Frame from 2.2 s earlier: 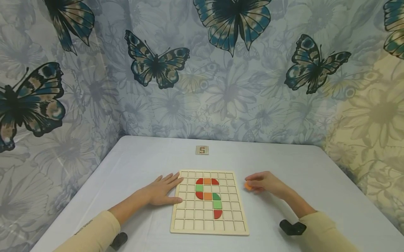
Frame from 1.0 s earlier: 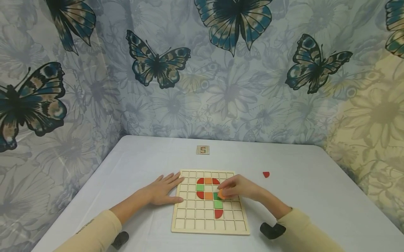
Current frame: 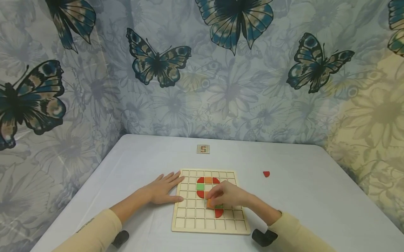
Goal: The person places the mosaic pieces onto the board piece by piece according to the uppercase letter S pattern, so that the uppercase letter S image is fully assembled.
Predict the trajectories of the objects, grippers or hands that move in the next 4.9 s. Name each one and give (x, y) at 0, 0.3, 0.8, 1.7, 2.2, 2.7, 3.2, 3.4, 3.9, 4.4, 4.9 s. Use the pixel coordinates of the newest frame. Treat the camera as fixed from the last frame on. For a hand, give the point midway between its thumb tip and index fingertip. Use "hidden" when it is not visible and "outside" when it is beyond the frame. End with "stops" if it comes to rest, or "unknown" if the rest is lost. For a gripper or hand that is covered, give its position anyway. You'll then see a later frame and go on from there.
orange square mosaic tile: (210, 204) (210, 208) (210, 210) stops
right hand: (213, 203) (212, 207) (212, 206) (212, 206) (213, 199) (226, 178) (246, 163) (252, 160) (262, 158) (269, 158) (270, 162)

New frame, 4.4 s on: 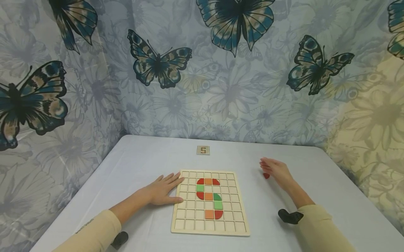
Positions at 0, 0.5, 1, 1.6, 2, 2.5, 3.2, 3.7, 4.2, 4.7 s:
red quarter-circle mosaic tile: (266, 176) (266, 176) (268, 175) (266, 177) (264, 177) (263, 178) (260, 175) (247, 180) (234, 184) (223, 190)
right hand: (269, 160) (269, 163) (272, 164) (271, 168) (269, 176) (267, 178) (262, 178) (250, 179) (237, 183) (226, 189)

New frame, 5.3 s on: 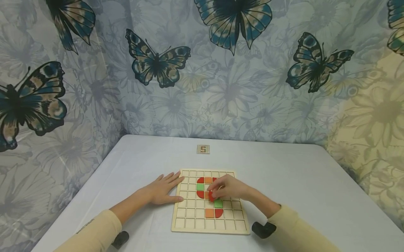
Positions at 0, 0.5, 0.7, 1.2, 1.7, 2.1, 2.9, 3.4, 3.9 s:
red quarter-circle mosaic tile: (211, 196) (205, 200) (203, 202) (201, 206) (200, 210) stops
right hand: (215, 195) (208, 199) (207, 201) (204, 205) (204, 209) (204, 210) (202, 208) (197, 205) (197, 205)

